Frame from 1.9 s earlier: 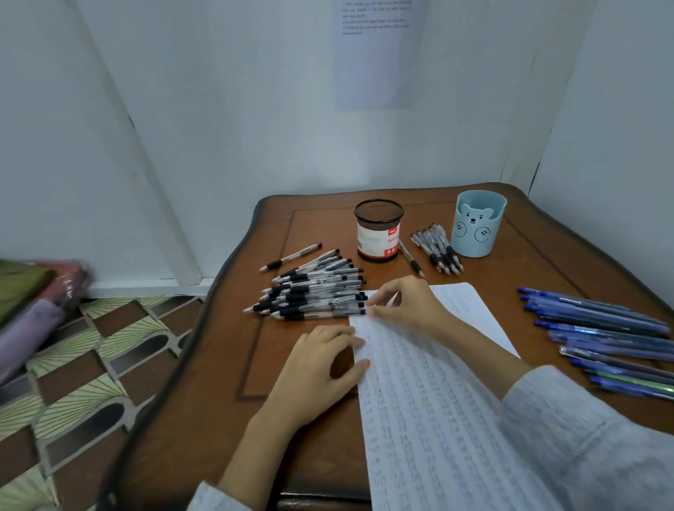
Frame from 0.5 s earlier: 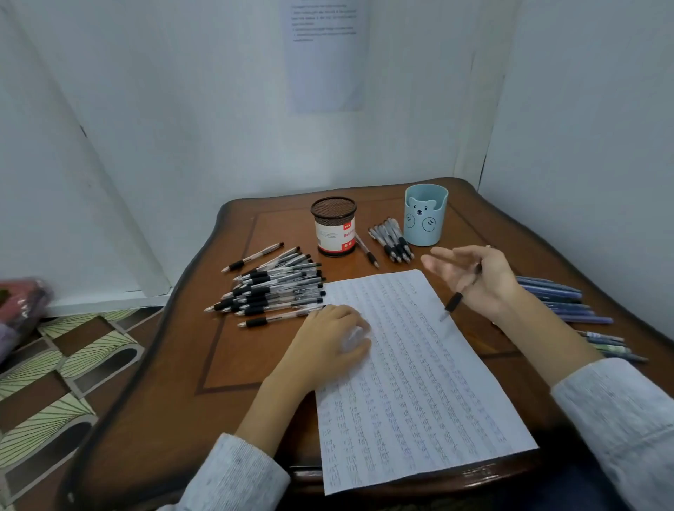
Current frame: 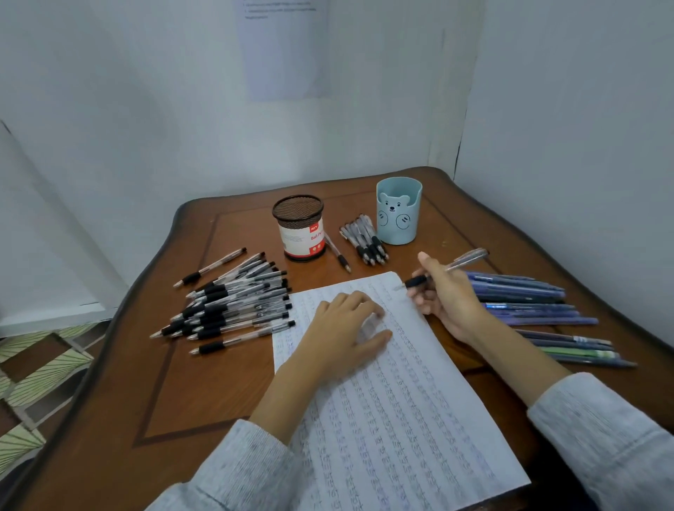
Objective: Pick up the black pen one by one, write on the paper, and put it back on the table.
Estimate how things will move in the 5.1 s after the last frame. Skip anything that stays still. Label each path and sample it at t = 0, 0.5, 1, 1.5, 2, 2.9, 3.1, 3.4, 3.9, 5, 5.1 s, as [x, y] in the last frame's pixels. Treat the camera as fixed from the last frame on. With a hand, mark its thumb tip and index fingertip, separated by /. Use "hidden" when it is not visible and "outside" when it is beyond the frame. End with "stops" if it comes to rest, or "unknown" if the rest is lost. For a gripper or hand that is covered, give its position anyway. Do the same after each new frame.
clear pen with black grip: [444, 269] [424, 261] [422, 263] [422, 264] [425, 263] [415, 267] [403, 270] [397, 266] [377, 234] stops
left hand: [391, 329]/[386, 312] [393, 328]/[395, 307] [394, 328]/[395, 307] [395, 328]/[394, 308] [393, 327]/[394, 308] [380, 317]/[378, 297] [375, 315]/[371, 293] [374, 314]/[370, 292] [371, 313]/[365, 291] [321, 351]/[323, 338] [305, 367]/[308, 349]
right hand: [416, 256]/[407, 278] [383, 263]/[401, 280] [393, 275]/[403, 283] [394, 277]/[404, 284] [395, 277]/[406, 284] [397, 247]/[396, 253] [389, 255]/[384, 249] [389, 255]/[385, 255] [380, 243]/[383, 233] [330, 293]/[321, 292] [308, 306]/[302, 302]

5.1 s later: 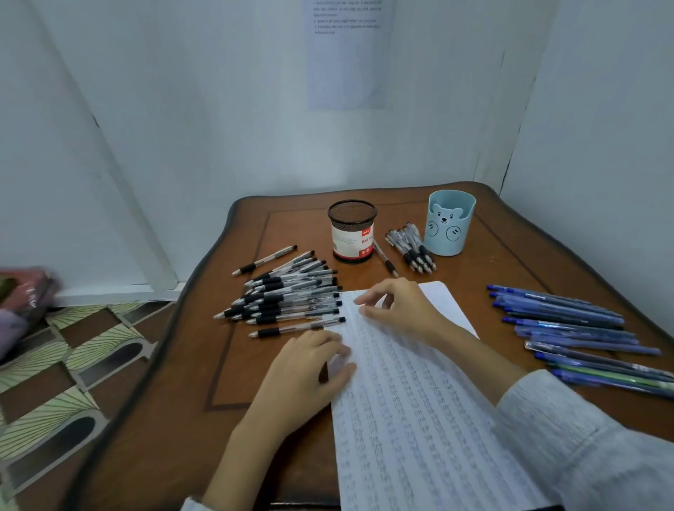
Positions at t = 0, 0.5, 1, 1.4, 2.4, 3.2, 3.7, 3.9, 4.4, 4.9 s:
clear pen with black grip: [297, 328] [322, 307] [476, 305] [488, 288] [482, 282] [479, 283] [479, 284] [481, 283] [486, 277] [444, 280]
left hand: [357, 363]/[358, 346] [350, 378]/[347, 347] [385, 352]/[379, 333] [441, 341]/[437, 312] [437, 344]/[443, 320] [438, 345]/[443, 321] [439, 345]/[442, 321] [439, 344]/[442, 320] [439, 344]/[436, 317] [429, 331]/[422, 311]
right hand: [359, 305]/[354, 301] [361, 291]/[358, 293] [478, 254]/[467, 251] [493, 264]/[454, 273] [456, 285]/[465, 297] [451, 287]/[461, 297] [453, 287]/[463, 297] [454, 286]/[463, 297] [457, 269]/[461, 284] [437, 276]/[436, 276]

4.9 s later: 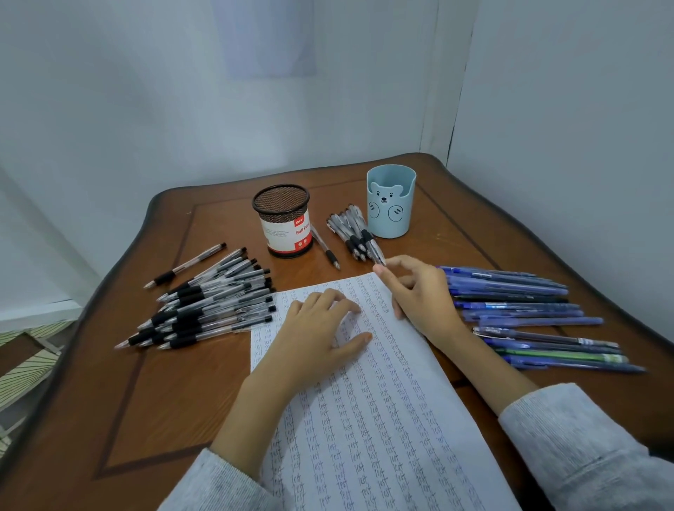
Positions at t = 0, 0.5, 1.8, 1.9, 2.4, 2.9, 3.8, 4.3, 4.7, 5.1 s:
clear pen with black grip: [385, 269] [385, 278] [361, 229] stops
clear pen with black grip: [216, 333] [216, 333] [216, 333] [216, 333] [216, 333] [220, 331] [438, 290] [438, 269] [430, 270] [425, 273]
left hand: [372, 330]/[365, 305] [362, 323]/[353, 298] [350, 320]/[340, 293] [349, 320]/[341, 296] [279, 383]/[284, 347] [268, 394]/[271, 356] [348, 354]/[345, 328] [381, 349]/[379, 316] [383, 350]/[389, 320] [382, 352]/[388, 322]
right hand: [377, 265]/[378, 264] [375, 273]/[380, 270] [372, 239]/[367, 231] [370, 253]/[361, 249] [312, 301]/[304, 300] [265, 318]/[269, 316] [425, 242]/[398, 239] [396, 254]/[406, 277] [392, 269]/[407, 289] [397, 284]/[408, 294]

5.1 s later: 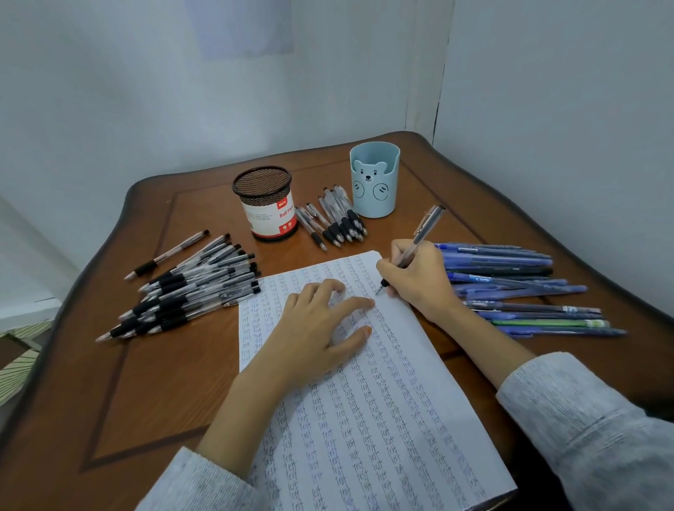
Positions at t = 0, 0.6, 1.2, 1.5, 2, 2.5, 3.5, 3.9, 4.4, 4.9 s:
clear pen with black grip: [411, 250] [410, 249] [412, 249] [417, 245] [387, 258] [379, 242] [343, 211] [345, 212] [345, 212] hidden
clear pen with black grip: [205, 310] [205, 310] [205, 310] [205, 310] [205, 310] [205, 310] [205, 310] [205, 310] [203, 313] [328, 251]
left hand: [370, 329]/[376, 300] [370, 330]/[376, 300] [370, 329]/[376, 300] [372, 328]/[376, 300] [353, 307]/[351, 282] [337, 305]/[330, 281] [333, 305]/[326, 279] [288, 328]/[287, 302] [252, 360]/[254, 320] [254, 358]/[255, 325]
right hand: [383, 262]/[395, 272] [384, 263]/[396, 271] [385, 262]/[397, 271] [385, 256]/[397, 268] [369, 246]/[371, 241] [373, 249]/[368, 230] [341, 230]/[336, 230] [316, 272]/[309, 272] [251, 292]/[253, 287] [349, 202]/[340, 207]

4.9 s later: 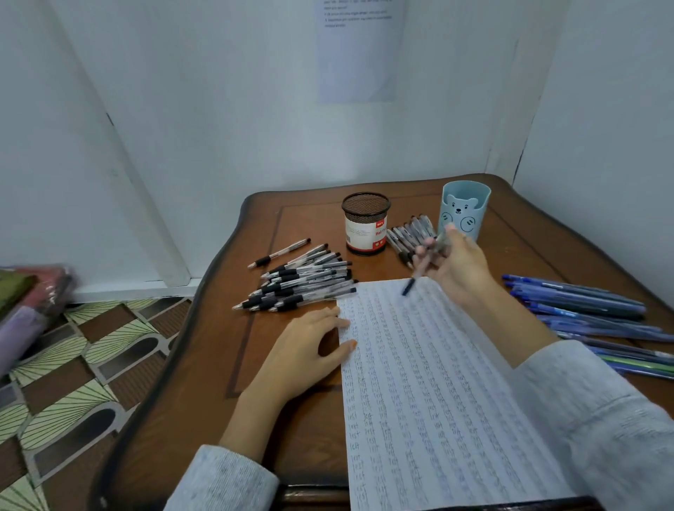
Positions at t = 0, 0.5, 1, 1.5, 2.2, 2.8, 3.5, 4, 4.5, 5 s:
clear pen with black grip: [423, 266] [519, 286] [525, 279] [507, 275] [504, 278] [507, 279] [510, 277] [495, 285] [486, 279] [439, 228]
left hand: [355, 342]/[355, 318] [426, 340]/[425, 316] [453, 340]/[456, 318] [457, 339]/[464, 321] [460, 340]/[465, 321] [459, 339]/[465, 322] [460, 341]/[464, 322] [440, 321]/[439, 302] [417, 314]/[419, 300] [425, 318]/[419, 297]
right hand: [446, 228]/[436, 231] [496, 243]/[479, 235] [479, 264]/[490, 284] [472, 270]/[485, 292] [472, 284]/[484, 296] [474, 284]/[488, 296] [476, 280]/[486, 291] [480, 259]/[465, 266] [471, 272]/[464, 265] [438, 244]/[443, 232]

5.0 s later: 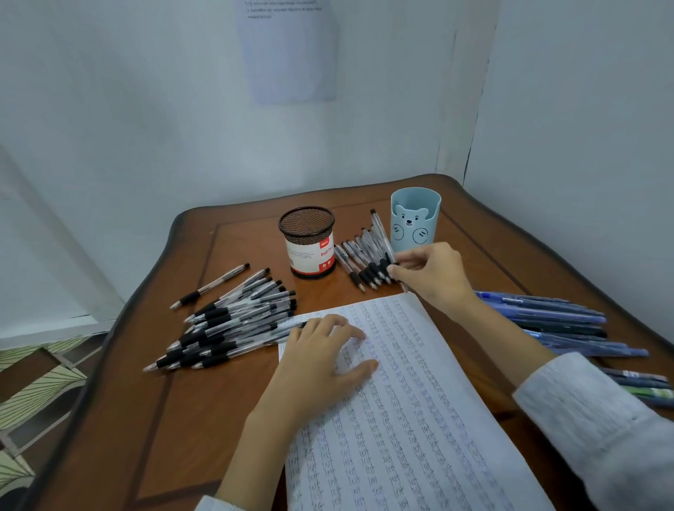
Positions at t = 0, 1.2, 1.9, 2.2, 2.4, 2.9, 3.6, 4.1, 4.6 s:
clear pen with black grip: [249, 347] [249, 347] [296, 314] [417, 297] [447, 312] [485, 311] [470, 300] [461, 304] [462, 304]
left hand: [378, 358]/[372, 329] [324, 380]/[326, 345] [301, 407]/[302, 368] [315, 400]/[316, 366] [353, 395]/[353, 360] [414, 388]/[415, 350] [421, 391]/[426, 360] stops
right hand: [389, 263]/[394, 248] [330, 315]/[322, 310] [327, 279]/[322, 282] [419, 225]/[398, 242] [443, 239]/[422, 248] [447, 292]/[428, 309] [419, 295]/[444, 324] [427, 313]/[441, 326] [426, 312]/[442, 325]

